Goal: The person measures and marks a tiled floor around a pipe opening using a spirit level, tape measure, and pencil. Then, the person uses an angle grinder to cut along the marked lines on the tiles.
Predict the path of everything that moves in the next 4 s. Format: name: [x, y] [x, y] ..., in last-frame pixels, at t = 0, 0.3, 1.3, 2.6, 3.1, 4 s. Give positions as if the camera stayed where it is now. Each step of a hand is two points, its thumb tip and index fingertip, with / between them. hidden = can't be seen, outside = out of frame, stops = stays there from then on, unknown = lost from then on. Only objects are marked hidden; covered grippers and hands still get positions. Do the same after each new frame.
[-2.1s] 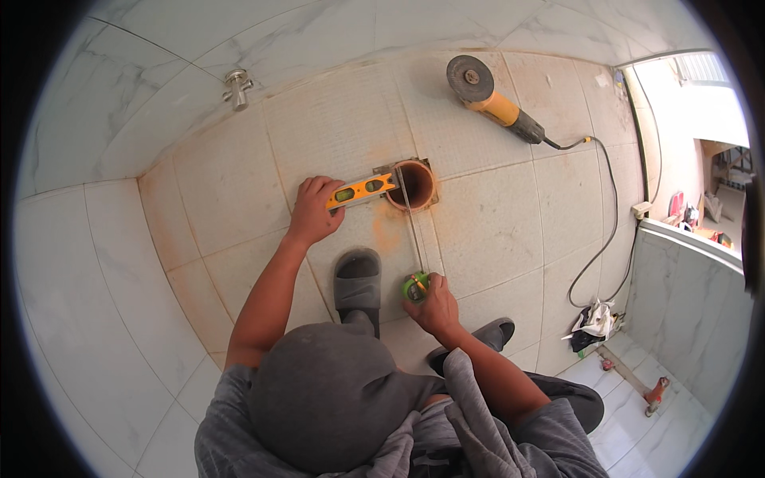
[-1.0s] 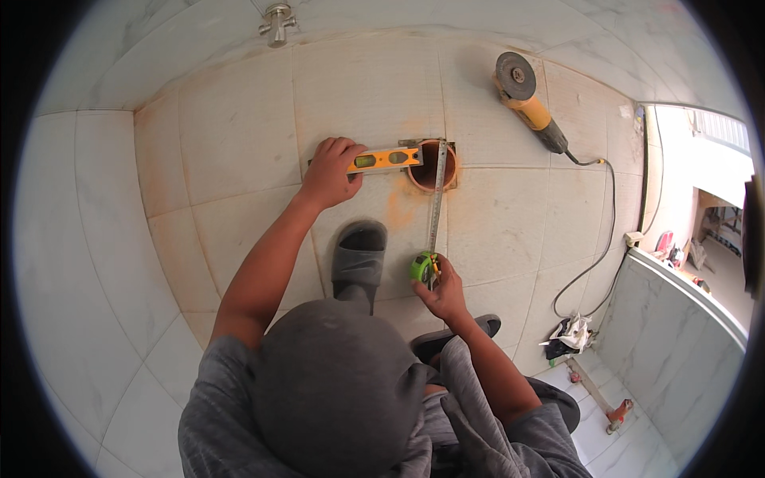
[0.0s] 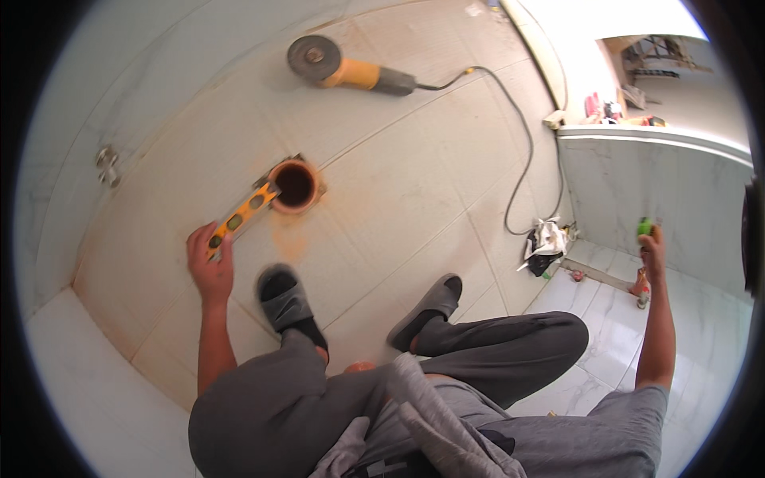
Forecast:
green tape measure: [646, 229] [498, 285] [359, 280] [361, 271] [359, 263] [357, 265]
yellow pencil with red eraser: [443, 273] [502, 272] [373, 278] [368, 265] [366, 256] [365, 259]
left hand: [226, 236]/[216, 222] [220, 214]/[213, 202] [330, 237]/[339, 250] [247, 232]/[232, 209] stops
right hand: [635, 237]/[635, 224] [513, 307]/[495, 271] [364, 287]/[348, 274] [351, 279]/[359, 258] stops

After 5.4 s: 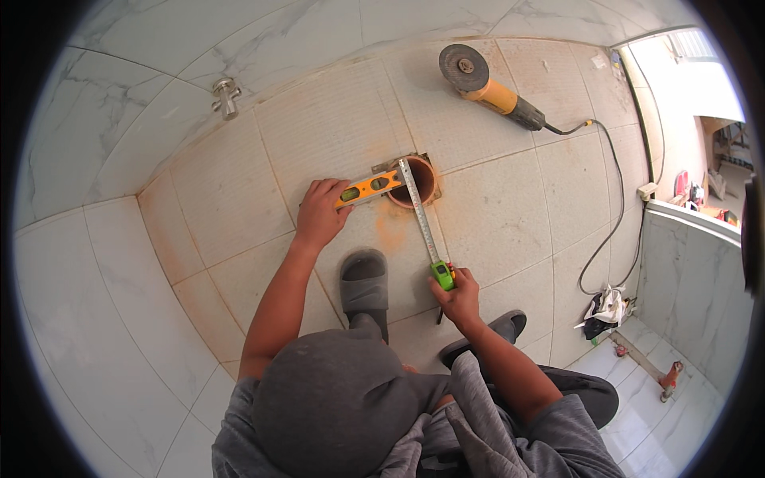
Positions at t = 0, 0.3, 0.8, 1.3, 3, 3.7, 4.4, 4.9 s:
green tape measure: [443, 276] [444, 276] [443, 276] [443, 276] [443, 275] [451, 273] [528, 264] [528, 264]
yellow pencil with red eraser: [452, 272] [452, 273] [452, 274] [452, 274] [456, 271] [466, 270] [548, 237] [349, 229]
left hand: [350, 209]/[347, 182] [349, 209]/[347, 182] [349, 208]/[347, 182] [348, 208]/[347, 181] [341, 191]/[369, 189] [353, 193]/[352, 186] [365, 195]/[355, 185] [355, 193]/[363, 190]
right hand: [433, 281]/[445, 269] [432, 282]/[446, 267] [433, 281]/[445, 268] [432, 282]/[446, 266] [434, 280]/[446, 269] [445, 279]/[451, 272] [542, 243]/[544, 244] [348, 235]/[345, 228]

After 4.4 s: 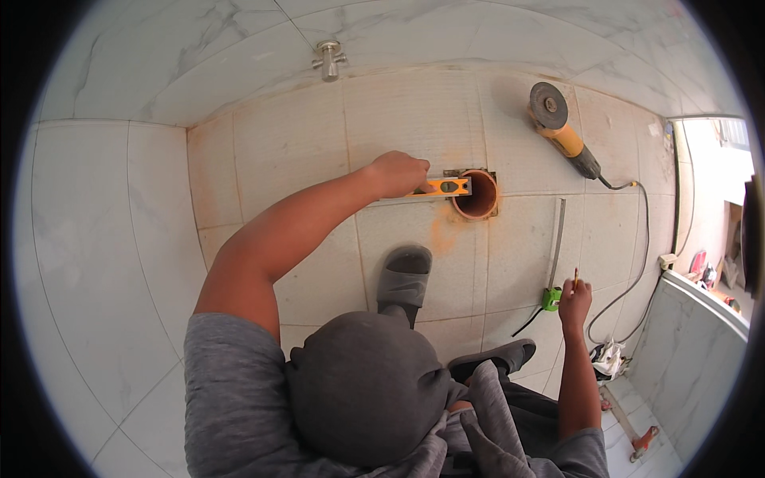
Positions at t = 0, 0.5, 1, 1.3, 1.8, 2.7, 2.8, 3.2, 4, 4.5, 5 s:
yellow spirit level: [420, 190] [420, 190] [422, 191] [419, 191] [418, 191] [417, 190] [417, 189] [416, 189] [365, 193] stops
yellow pencil with red eraser: [575, 280] [410, 222] [454, 214] [430, 219] [402, 216] [439, 211] [476, 215] [489, 230] [447, 188] stops
left hand: [429, 195]/[420, 183] [419, 190]/[426, 189] [420, 195]/[420, 187] [421, 193]/[415, 185] [417, 193]/[417, 189] [409, 190]/[422, 192] [409, 190]/[424, 193] [397, 200]/[421, 183] [331, 214]/[327, 186] stops
right hand: [569, 283]/[570, 285] [408, 227]/[405, 220] [451, 211]/[449, 205] [426, 221]/[424, 213] [399, 218]/[398, 210] [435, 214]/[435, 212] [468, 209]/[468, 208] [500, 227]/[491, 231] [419, 196]/[414, 177] [422, 195]/[421, 186] [423, 194]/[421, 186]

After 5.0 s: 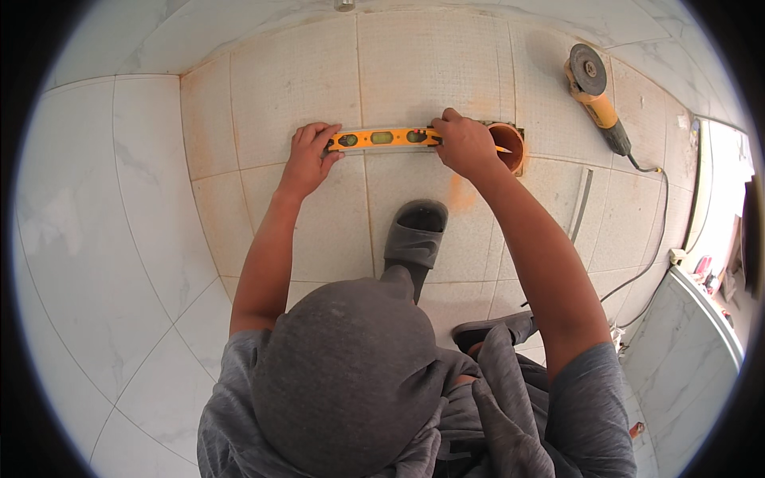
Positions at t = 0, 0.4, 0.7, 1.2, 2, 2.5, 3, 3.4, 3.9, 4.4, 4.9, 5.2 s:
yellow spirit level: [381, 139] [381, 138] [382, 138] [382, 138] [387, 136] [384, 136] [385, 137] [385, 137] [383, 139] [380, 135] [538, 134] [572, 147]
yellow pencil with red eraser: [466, 141] [466, 141] [465, 141] [463, 142] [497, 112] [394, 172] [392, 167] [383, 176] [446, 172] [599, 245] [562, 269] [563, 274]
left hand: [340, 155]/[339, 127] [340, 155]/[339, 126] [340, 155]/[339, 127] [337, 160]/[335, 125] [371, 137]/[390, 139] [370, 141]/[388, 142] [371, 142]/[390, 141] [372, 142]/[388, 142] [367, 141]/[383, 142] [369, 149]/[381, 124] [534, 143]/[544, 120] [565, 154]/[576, 135]
right hand: [443, 143]/[441, 134] [444, 142]/[440, 134] [444, 143]/[441, 135] [442, 149]/[440, 129] [488, 113]/[496, 114] [398, 178]/[395, 170] [397, 176]/[394, 166] [388, 186]/[384, 177] [445, 179]/[444, 169] [607, 219]/[597, 232] [542, 276]/[564, 271] [548, 278]/[565, 278]

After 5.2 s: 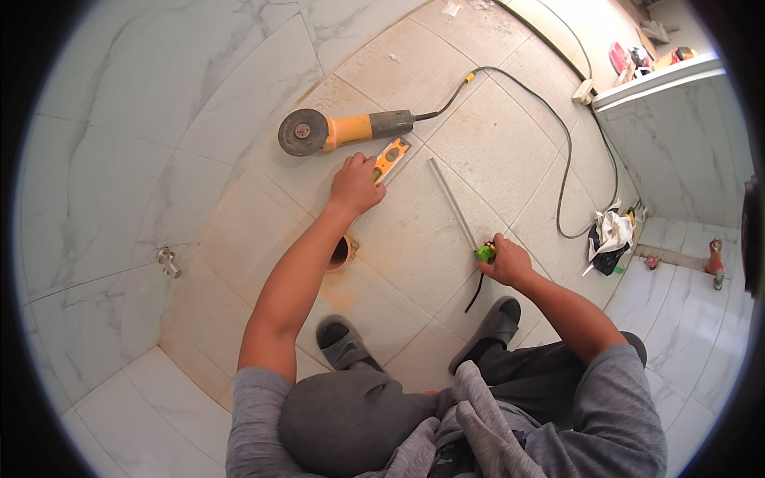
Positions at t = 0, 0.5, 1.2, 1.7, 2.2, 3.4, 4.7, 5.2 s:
yellow spirit level: [379, 172] [313, 223] [227, 277] [299, 201] [295, 187] [345, 220] [78, 205] [86, 202]
green tape measure: [485, 253] [492, 258] [524, 223] [528, 271] [508, 265] [483, 283] [439, 268] [439, 269]
yellow pencil with red eraser: [491, 247] [497, 250] [534, 189] [552, 210] [485, 236] [509, 263] [437, 246] [436, 247]
left hand: [378, 185]/[373, 160] [313, 226]/[310, 207] [220, 265]/[235, 249] [377, 164]/[356, 159] [312, 143]/[308, 156] [362, 171]/[363, 172] [67, 155]/[102, 166] [77, 145]/[109, 159]
right hand: [481, 266]/[498, 248] [486, 277]/[487, 246] [504, 227]/[509, 201] [507, 240]/[510, 207] [481, 264]/[486, 234] [460, 287]/[437, 244] [428, 250]/[435, 253] [426, 250]/[436, 252]

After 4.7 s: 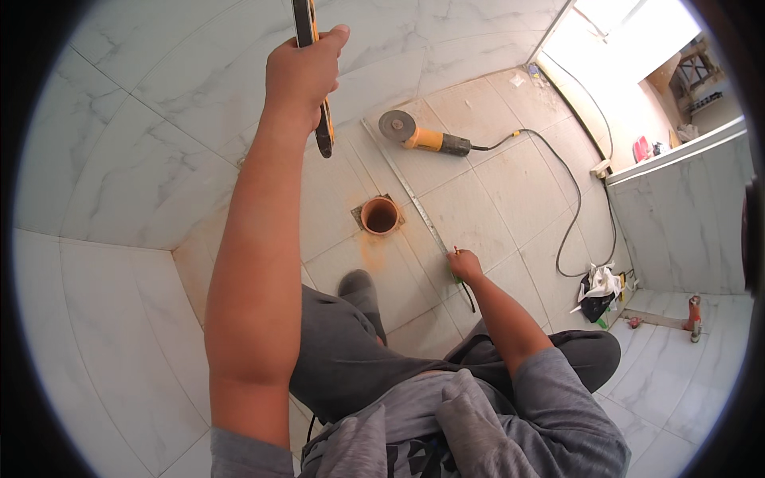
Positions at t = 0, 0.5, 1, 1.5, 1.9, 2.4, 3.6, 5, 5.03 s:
yellow spirit level: [311, 54] [316, 57] [323, 61] [337, 65] [395, 91] [369, 82] [454, 218] [537, 335] [538, 334]
green tape measure: [455, 270] [455, 270] [453, 268] [469, 262] [444, 142] [398, 81] [543, 329] [547, 344] [547, 344]
yellow pencil with red eraser: [458, 255] [457, 254] [456, 254] [477, 268] [469, 149] [447, 106] [557, 318] hidden hidden
left hand: [348, 28]/[334, 51] [355, 30]/[338, 52] [362, 33]/[347, 51] [372, 41]/[361, 54] [444, 87]/[413, 92] [421, 71]/[391, 81] [468, 222]/[459, 220] [453, 230]/[445, 236] [452, 231]/[444, 237]
right hand: [451, 254]/[454, 261] [450, 252]/[456, 260] [449, 253]/[454, 258] [464, 256]/[468, 241] [464, 119]/[446, 124] [429, 103]/[429, 116] [544, 322]/[552, 328] [535, 335]/[535, 341] [535, 334]/[535, 339]

